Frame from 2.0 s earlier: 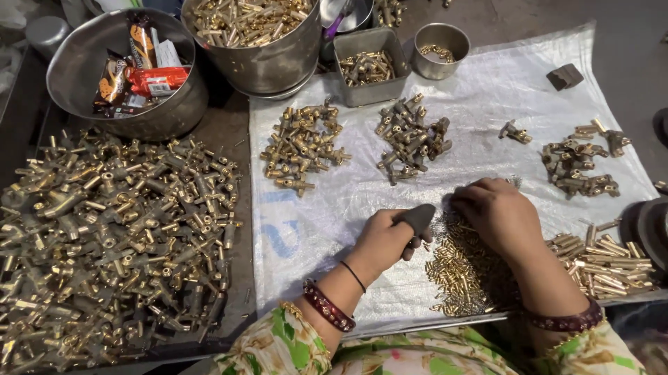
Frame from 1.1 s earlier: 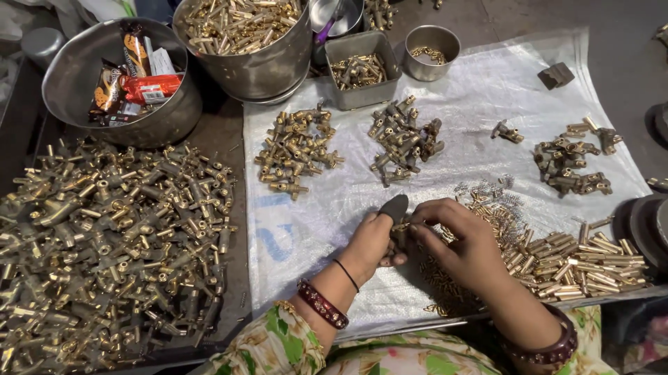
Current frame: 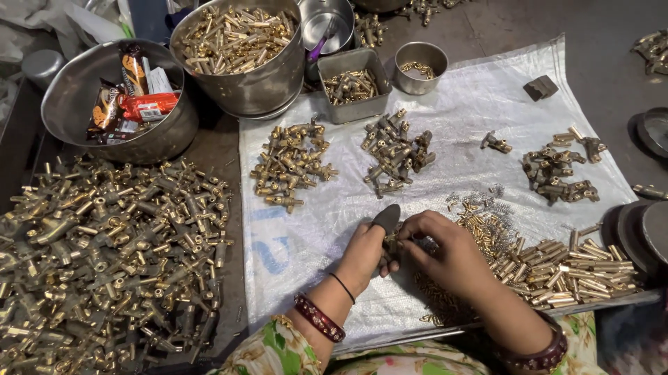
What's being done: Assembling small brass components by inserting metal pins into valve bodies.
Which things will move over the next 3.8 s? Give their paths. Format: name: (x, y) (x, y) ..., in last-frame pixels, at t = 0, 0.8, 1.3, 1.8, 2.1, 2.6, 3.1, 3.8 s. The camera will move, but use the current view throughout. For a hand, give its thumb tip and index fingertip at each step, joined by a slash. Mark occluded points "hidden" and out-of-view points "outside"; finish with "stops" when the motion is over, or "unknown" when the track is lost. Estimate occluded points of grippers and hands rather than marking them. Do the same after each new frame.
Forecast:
brass valve body: (391, 243) (425, 167) (427, 152) stops
brass valve body: hidden hidden (385, 233) (406, 242) (419, 250) (413, 242) (402, 232) (403, 235)
left hand: (391, 213)/(400, 239) (401, 245)/(413, 237) (406, 239)/(399, 218) (411, 258)/(413, 243) (412, 268)/(424, 241) (415, 261)/(429, 241) (420, 240)/(425, 234) (418, 246)/(425, 234)
right hand: (408, 246)/(410, 236) (427, 177)/(426, 162) (438, 175)/(447, 147) (456, 255)/(454, 240) (453, 245)/(455, 231) (455, 240)/(453, 228) (602, 235)/(603, 224) (571, 207)/(584, 200)

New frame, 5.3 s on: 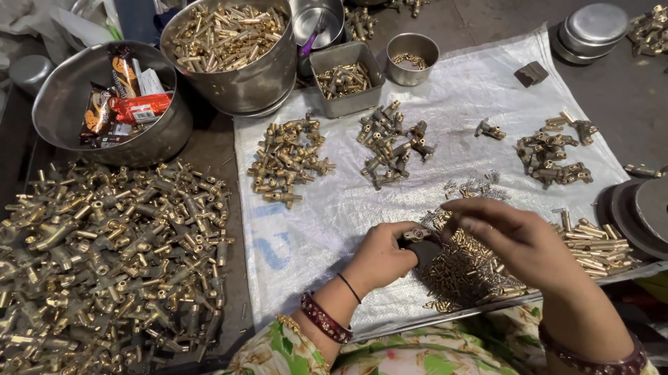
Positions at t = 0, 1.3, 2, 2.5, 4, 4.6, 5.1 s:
brass valve body: (414, 235) (389, 237) (394, 233) (394, 237) (392, 182) stops
left hand: (414, 256)/(429, 235) (398, 211)/(407, 228) (395, 209)/(406, 232) (394, 206)/(404, 229) (401, 216)/(410, 216) (402, 221)/(410, 222) (407, 220)/(412, 225)
right hand: (460, 232)/(447, 209) (424, 255)/(418, 242) (425, 230)/(418, 214) (412, 237)/(414, 225) (405, 185)/(405, 173) (410, 181)/(411, 172) (421, 175)/(426, 166)

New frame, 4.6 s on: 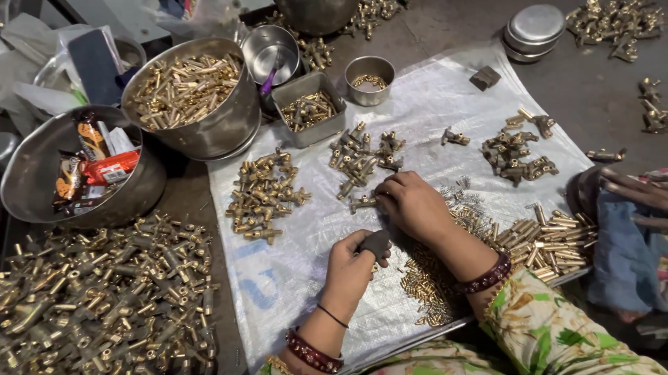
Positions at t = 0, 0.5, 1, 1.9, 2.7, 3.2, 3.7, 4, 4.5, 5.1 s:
brass valve body: (374, 260) (375, 266) (355, 228) (376, 244) (385, 250) (388, 251) (391, 250) (396, 257) (400, 272) (401, 271)
left hand: (379, 243)/(387, 243) (383, 243)/(389, 247) (365, 233)/(372, 228) (393, 248)/(395, 241) (392, 262)/(399, 253) (394, 262)/(405, 251) (402, 266)/(407, 253) (400, 272)/(402, 247) (404, 286)/(409, 259) (409, 285)/(420, 265)
right hand: (381, 201)/(380, 192) (391, 194)/(394, 184) (387, 204)/(386, 199) (423, 265)/(422, 247) (426, 270)/(420, 252) (426, 262)/(419, 242) (428, 257)/(421, 241) (432, 255)/(426, 241) (420, 267)/(418, 247) (418, 268)/(419, 262)

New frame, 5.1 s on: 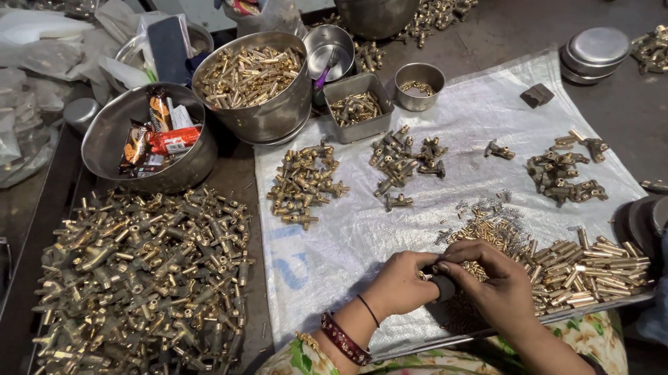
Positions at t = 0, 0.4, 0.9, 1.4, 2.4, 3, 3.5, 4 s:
brass valve body: (430, 271) (408, 240) (413, 246) stops
left hand: (436, 287)/(449, 270) (423, 247)/(425, 238) (434, 251)/(430, 246) (434, 256)/(437, 244) (434, 250)/(428, 245) stops
right hand: (449, 269)/(451, 263) (510, 253)/(519, 230) (496, 250)/(503, 237) (513, 236)/(521, 215) (460, 287)/(455, 264) (460, 287)/(454, 264) (465, 288)/(454, 262) (465, 290)/(454, 265)

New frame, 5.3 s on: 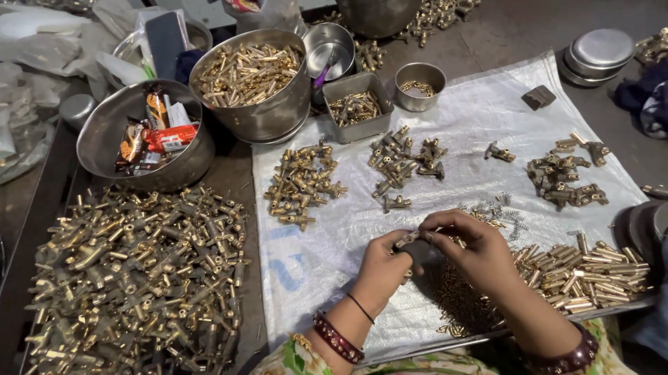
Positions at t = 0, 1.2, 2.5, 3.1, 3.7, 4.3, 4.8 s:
brass valve body: (407, 240) (411, 251) (416, 258) (424, 262) (402, 263) (397, 258) (394, 259)
left hand: (414, 254)/(421, 237) (424, 263)/(425, 244) (424, 274)/(434, 254) (423, 282)/(433, 262) (412, 246)/(421, 253) (397, 227)/(413, 254) (392, 231)/(403, 249)
right hand: (433, 240)/(427, 227) (450, 231)/(446, 219) (446, 254)/(439, 243) (447, 251)/(437, 232) (453, 226)/(447, 213) (433, 239)/(427, 223) (406, 257)/(408, 246)

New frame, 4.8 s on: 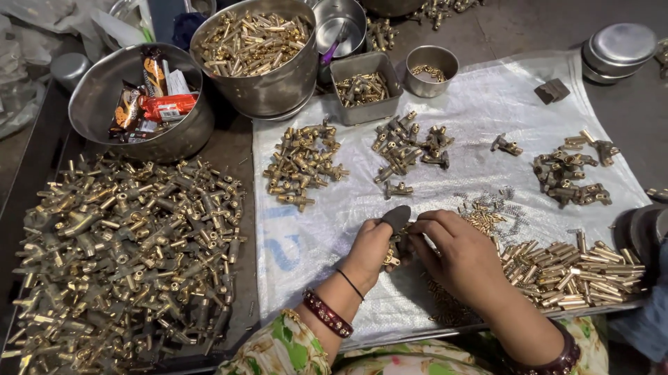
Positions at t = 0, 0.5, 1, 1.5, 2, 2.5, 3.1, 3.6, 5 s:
brass valve body: (398, 190) (398, 190) (401, 192) (400, 200) (403, 208) (131, 186) hidden hidden hidden
brass valve body: (398, 244) (402, 246) (414, 177) (424, 176) stops
brass valve body: hidden hidden hidden hidden hidden hidden (251, 241) (396, 281) (380, 257)
left hand: (399, 215)/(408, 233) (407, 219)/(415, 233) (421, 228)/(424, 230) (399, 208)/(415, 198) (399, 226)/(413, 209) (146, 196)/(126, 179) (262, 247)/(261, 228) (410, 295)/(415, 281) (388, 276)/(402, 260)
right hand: (413, 241)/(416, 230) (416, 245)/(421, 235) (408, 205)/(401, 179) (442, 196)/(436, 181) (493, 242)/(489, 224) (503, 238)/(505, 225) (515, 240)/(511, 221) (500, 246)/(503, 236) (543, 235)/(548, 214)

